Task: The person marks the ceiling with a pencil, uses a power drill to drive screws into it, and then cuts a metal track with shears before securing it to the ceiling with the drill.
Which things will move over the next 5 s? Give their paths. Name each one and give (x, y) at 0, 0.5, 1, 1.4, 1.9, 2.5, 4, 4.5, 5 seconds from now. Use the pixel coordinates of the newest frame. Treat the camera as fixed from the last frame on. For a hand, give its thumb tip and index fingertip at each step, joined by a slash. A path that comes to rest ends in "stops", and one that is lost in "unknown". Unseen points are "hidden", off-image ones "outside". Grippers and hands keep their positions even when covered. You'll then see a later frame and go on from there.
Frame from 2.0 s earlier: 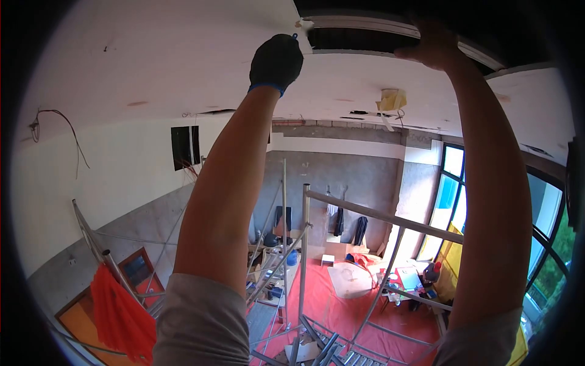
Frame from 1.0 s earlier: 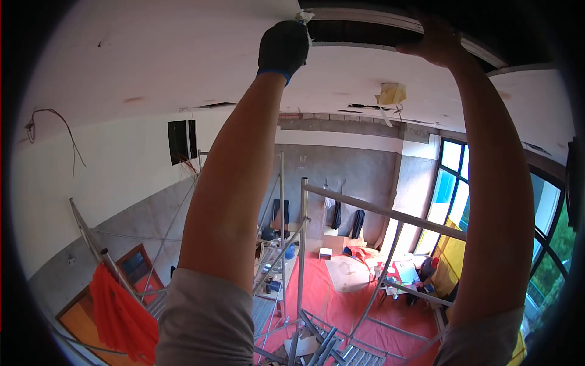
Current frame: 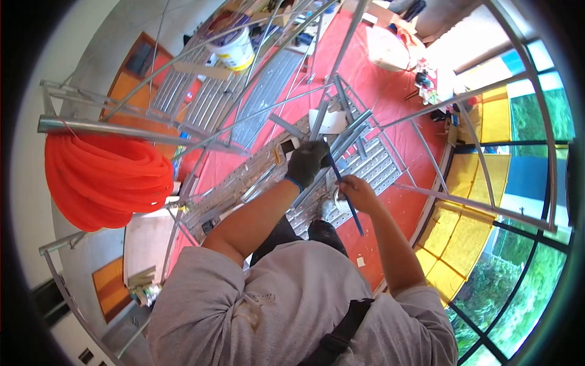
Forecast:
red cordless drill: hidden (235, 225) (235, 225) (237, 228) (240, 227) (262, 141) hidden hidden hidden
thin blue hacksaw blade: (346, 194) (338, 208) (333, 186) (331, 163) (333, 163) hidden hidden hidden hidden
left hand: (324, 144)/(328, 150) (258, 217)/(254, 218) (252, 229)/(250, 235) (248, 231)/(244, 236) (249, 230)/(241, 228) (267, 165)/(267, 156) unknown
right hand: (342, 186)/(339, 185) (340, 215)/(346, 216) (333, 192)/(338, 192) (333, 171)/(339, 171) (335, 171)/(341, 172) (311, 133)/(320, 136) (462, 250)/(464, 244) (447, 270)/(452, 264) (444, 279)/(434, 275)

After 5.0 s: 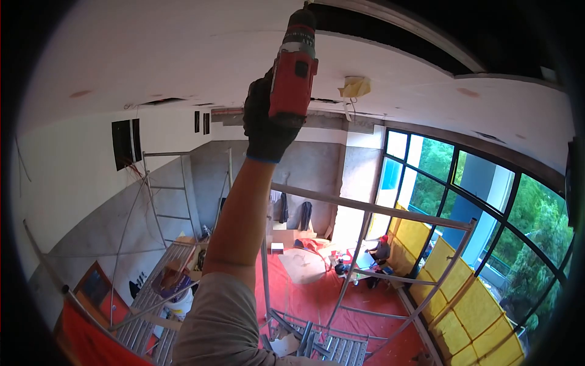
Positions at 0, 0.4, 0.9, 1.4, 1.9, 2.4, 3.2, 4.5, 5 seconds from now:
red cordless drill: (294, 75) (296, 76) (293, 77) (292, 78) (302, 85) (294, 75) (295, 83) (256, 164) (232, 230)
left hand: (261, 82)/(275, 69) (272, 82)/(284, 70) (272, 89)/(278, 74) (263, 86)/(276, 72) (261, 81)/(275, 67) (274, 79)/(284, 72) (289, 92)/(287, 77) (234, 166)/(248, 155) (250, 239)/(240, 227)
right hand: (425, 348)/(417, 355) (421, 355)/(419, 359) (425, 355)/(417, 362) (422, 356)/(414, 363) (421, 358)/(413, 363) (420, 356)/(415, 362) (420, 352)/(416, 358) (315, 2)/(309, 9) (304, 1)/(302, 5)

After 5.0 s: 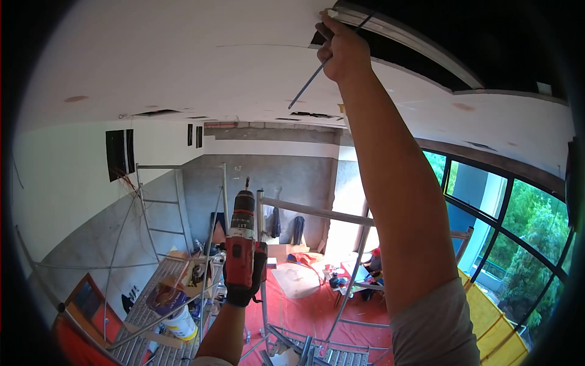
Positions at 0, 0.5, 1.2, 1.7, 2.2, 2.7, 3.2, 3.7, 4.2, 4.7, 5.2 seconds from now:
red cordless drill: (241, 249) (243, 258) (257, 268) (263, 276) (280, 331) outside outside outside outside hidden hidden
thin blue hacksaw blade: (320, 69) (322, 65) (325, 71) (350, 92) (381, 216) (356, 317) outside outside outside outside outside
left hand: (261, 257)/(251, 246) (267, 267)/(261, 256) (274, 278)/(273, 268) (288, 286)/(282, 269) (292, 346)/(280, 338) outside outside outside outside unknown
right hand: (326, 18)/(323, 21) (324, 20)/(318, 27) (338, 17)/(333, 20) (338, 34)/(333, 43) (369, 245)/(370, 247) (374, 343)/(378, 345) outside outside outside outside outside

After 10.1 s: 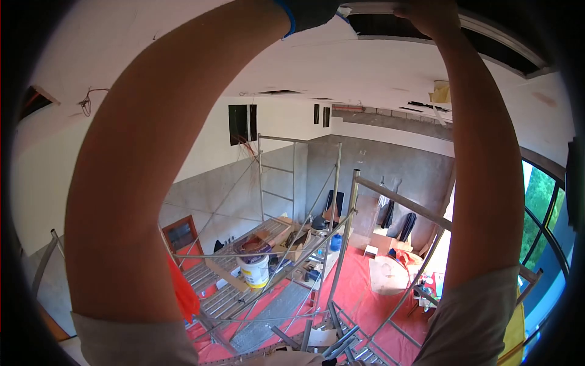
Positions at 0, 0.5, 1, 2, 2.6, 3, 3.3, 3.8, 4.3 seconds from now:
left hand: outside outside outside outside outside outside outside (243, 218)/(243, 217) (244, 321)/(246, 320)
right hand: (397, 10)/outside (397, 10)/outside (396, 10)/(414, 1) (396, 10)/outside (395, 12)/(415, 2) (396, 12)/(415, 2) (389, 9)/outside (345, 9)/(346, 15) (350, 7)/(346, 13)

